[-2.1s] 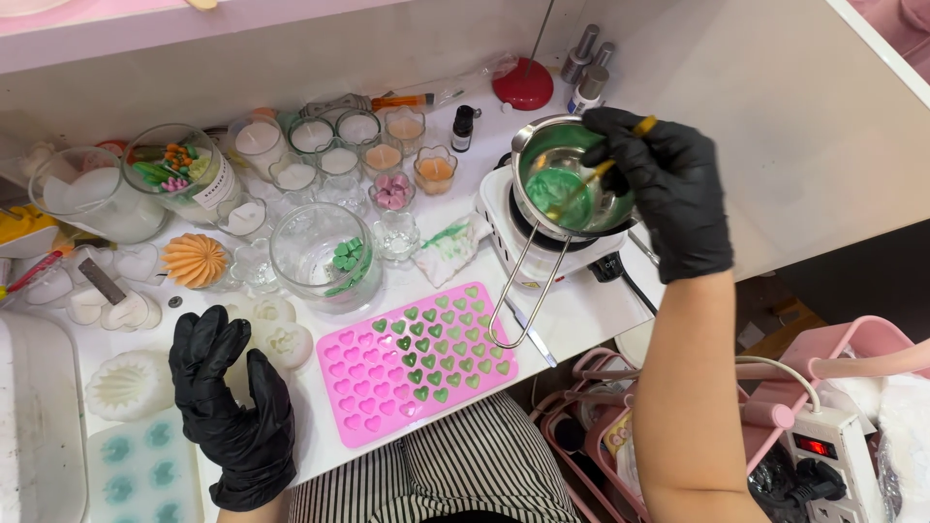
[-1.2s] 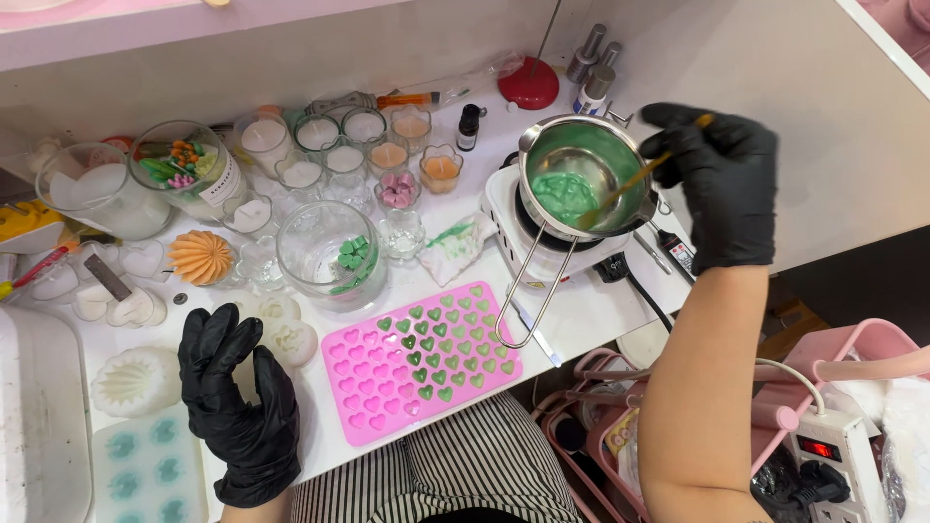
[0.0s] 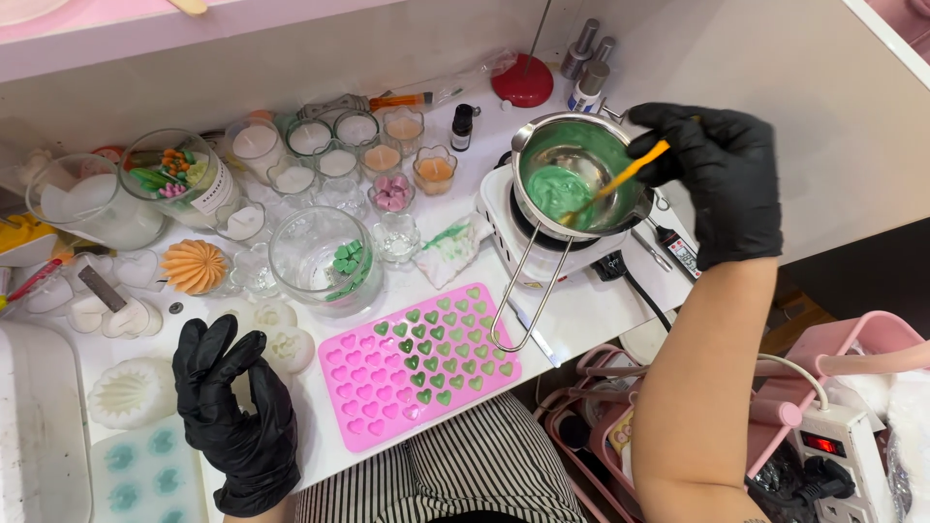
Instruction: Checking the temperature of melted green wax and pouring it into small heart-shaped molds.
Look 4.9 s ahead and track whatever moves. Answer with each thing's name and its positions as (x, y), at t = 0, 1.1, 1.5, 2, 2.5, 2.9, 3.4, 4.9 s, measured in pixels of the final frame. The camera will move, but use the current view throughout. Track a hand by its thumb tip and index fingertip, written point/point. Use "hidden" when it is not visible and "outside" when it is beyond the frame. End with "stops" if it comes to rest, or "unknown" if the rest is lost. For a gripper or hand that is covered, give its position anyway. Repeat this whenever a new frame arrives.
long thin gold spoon: (615, 183) (615, 152) (614, 156) (624, 176) (628, 149) (642, 172) (619, 171) (605, 156)
right hand: (675, 114)/(649, 109) (676, 110)/(654, 97) (682, 108)/(657, 100) (691, 111)/(667, 106) (695, 95)/(674, 87) (706, 104)/(683, 99) (644, 130)/(623, 113) (677, 111)/(649, 101)

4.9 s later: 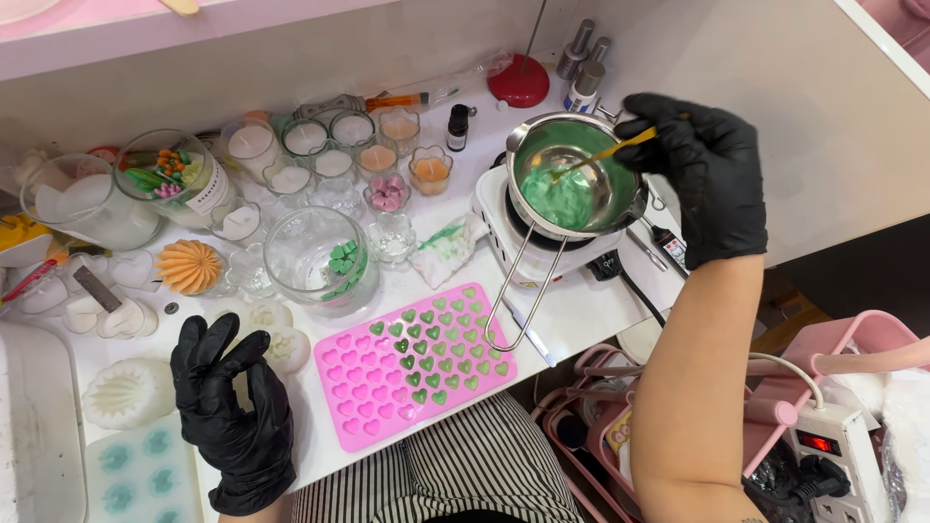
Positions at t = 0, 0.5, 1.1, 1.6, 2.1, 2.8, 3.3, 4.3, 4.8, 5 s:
long thin gold spoon: (602, 154) (601, 180) (622, 146) (604, 171) (626, 168) (601, 151) (597, 166) (650, 179) (665, 218) (656, 219)
left hand: (254, 354)/(258, 342) (253, 355)/(257, 341) (257, 353)/(262, 339) (260, 351)/(263, 339) (257, 355)/(264, 340) (261, 361)/(267, 340) (262, 361)/(268, 344) (553, 245)/(578, 281) (557, 277)/(572, 298) (557, 280)/(572, 300)
right hand: (674, 109)/(646, 99) (663, 116)/(634, 110) (689, 107)/(663, 96) (671, 107)/(640, 101) (686, 98)/(658, 91) (676, 96)/(644, 90) (666, 103)/(646, 94) (725, 162)/(700, 140) (720, 196)/(702, 180) (710, 202)/(691, 185)

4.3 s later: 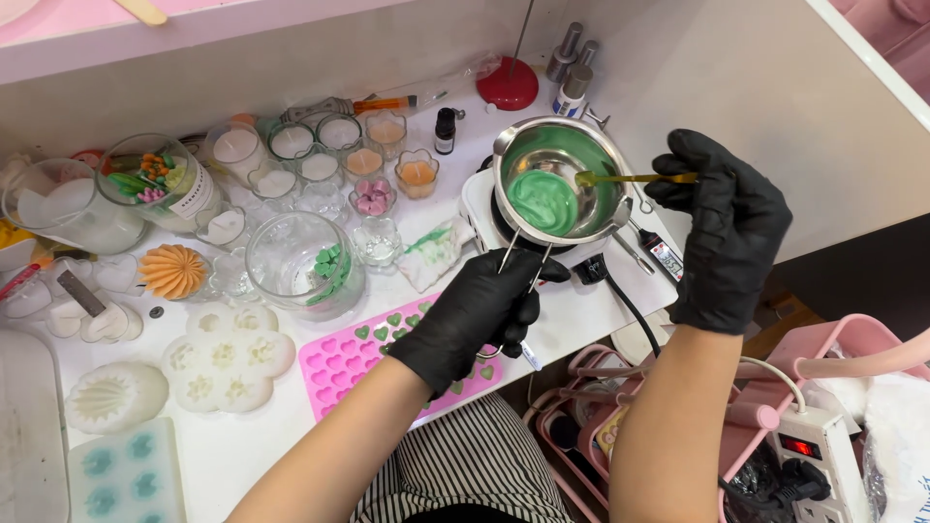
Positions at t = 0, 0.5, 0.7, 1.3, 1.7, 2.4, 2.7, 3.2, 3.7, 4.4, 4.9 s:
steel melting pot with wire handle: (561, 180) (570, 184) (569, 187) (476, 277) (382, 324) (330, 346) (319, 344) (286, 345) (273, 347) (276, 342) (290, 343)
long thin gold spoon: (636, 179) (653, 217) (644, 219) (571, 286) (485, 307) (427, 327) (429, 326) (458, 312) (471, 296) (461, 297) (405, 324)
left hand: (540, 245)/(565, 281) (545, 277)/(561, 298) (545, 280)/(561, 300) (454, 412)/(467, 405) (374, 486)/(398, 457) (338, 498)/(354, 468) (336, 495)/(354, 467) (322, 491)/(334, 461) (317, 493)/(330, 464) (321, 485)/(336, 465) (327, 497)/(328, 454)
right hand: (710, 161)/(686, 140) (706, 196)/(689, 180) (697, 202)/(679, 185) (604, 267)/(604, 235) (523, 311)/(523, 287) (466, 307)/(457, 286) (471, 306)/(463, 283) (500, 296)/(494, 272) (511, 280)/(504, 260) (500, 281)/(494, 263) (448, 310)/(440, 287)

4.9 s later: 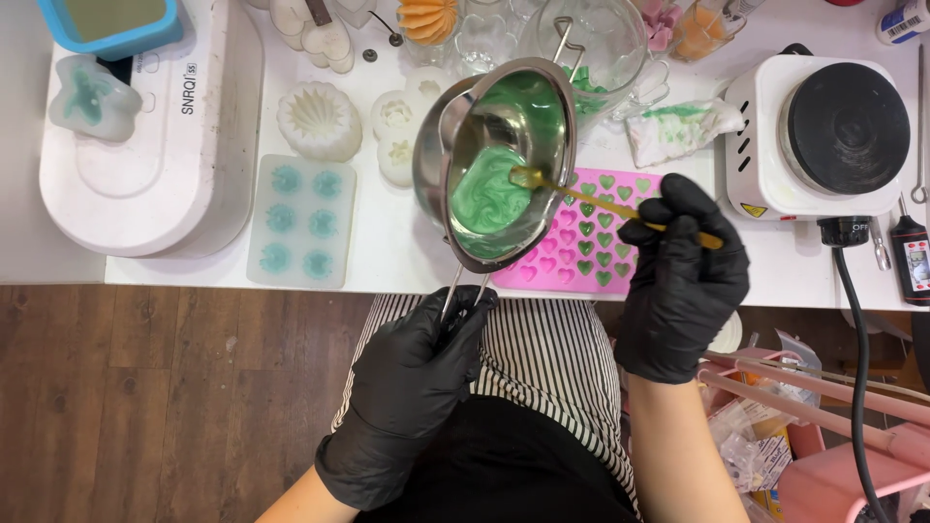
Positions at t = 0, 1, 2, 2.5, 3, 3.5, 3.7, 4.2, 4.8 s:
steel melting pot with wire handle: (498, 164) (476, 155) (499, 166) (481, 162) (474, 158) (478, 161) (483, 166) (488, 170) (478, 162)
long thin gold spoon: (615, 208) (667, 215) (608, 203) (642, 211) (663, 218) (654, 188) (606, 200) (607, 215) (660, 236)
left hand: (477, 330)/(487, 292) (469, 316)/(473, 288) (477, 333)/(486, 293) (457, 343)/(477, 296) (459, 327)/(474, 293) (457, 332)/(471, 289) (466, 330)/(469, 296) (469, 329)/(474, 299) (459, 326)/(463, 289)
right hand: (687, 216)/(684, 187) (736, 221)/(731, 197) (668, 212)/(670, 181) (721, 221)/(715, 190) (730, 225)/(727, 201) (737, 209)/(730, 175) (676, 212)/(676, 179) (681, 221)/(675, 187) (734, 242)/(728, 216)

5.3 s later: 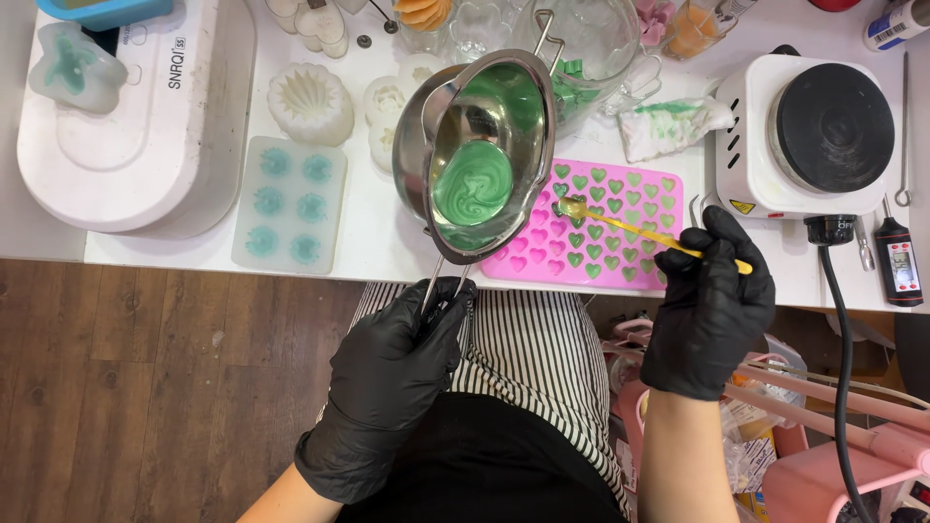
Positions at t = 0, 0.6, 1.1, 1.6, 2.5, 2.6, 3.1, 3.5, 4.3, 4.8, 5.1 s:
steel melting pot with wire handle: (477, 155) (504, 173) (498, 169) (476, 152) (487, 157) (495, 162) (499, 165) (479, 152) (479, 148) (509, 174) (511, 178)
long thin gold spoon: (654, 237) (602, 222) (616, 230) (644, 232) (631, 196) (605, 196) (607, 216) (644, 228) (645, 231) (607, 216) (591, 223)
left hand: (451, 327)/(459, 284) (467, 333)/(478, 302) (464, 324)/(468, 296) (451, 320)/(455, 285) (459, 313)/(459, 285) (462, 318)/(465, 287) (463, 321)/(468, 290) (453, 310)/(454, 280) (453, 307)/(455, 275) (469, 326)/(474, 297) (469, 334)/(477, 294)
right hand: (724, 245)/(722, 222) (661, 232)/(663, 201) (687, 237)/(685, 206) (711, 240)/(708, 215) (709, 214)/(705, 180) (672, 214)/(673, 182) (680, 224)/(674, 193) (713, 237)/(711, 208) (710, 240)/(707, 217) (670, 230)/(673, 199) (658, 232)/(654, 203)

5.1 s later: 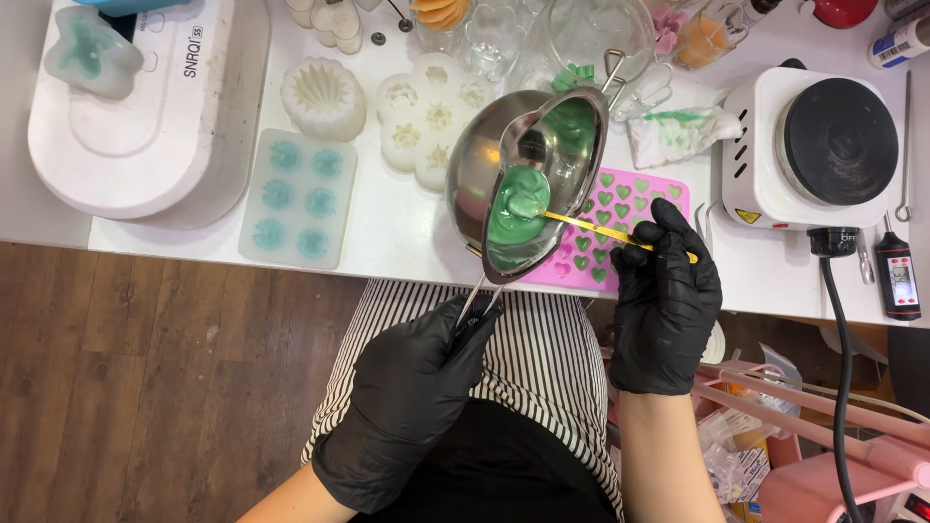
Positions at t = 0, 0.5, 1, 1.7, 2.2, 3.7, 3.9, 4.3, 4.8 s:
steel melting pot with wire handle: (530, 183) (518, 166) (524, 159) stops
long thin gold spoon: (604, 230) (644, 252) (657, 260) (660, 231) (600, 217) (655, 252) (661, 232) (612, 215) (649, 243)
left hand: (484, 336)/(493, 297) (478, 321)/(485, 286) (481, 314)/(487, 281) (484, 306)/(488, 281) (488, 304)/(487, 283) (483, 301)/(486, 271) stops
right hand: (671, 241)/(668, 212) (717, 264)/(715, 235) (723, 270)/(720, 244) (739, 256)/(733, 223) (667, 230)/(664, 200) (725, 265)/(719, 239) (736, 253)/(732, 221) (673, 225)/(674, 193) (720, 259)/(718, 228)

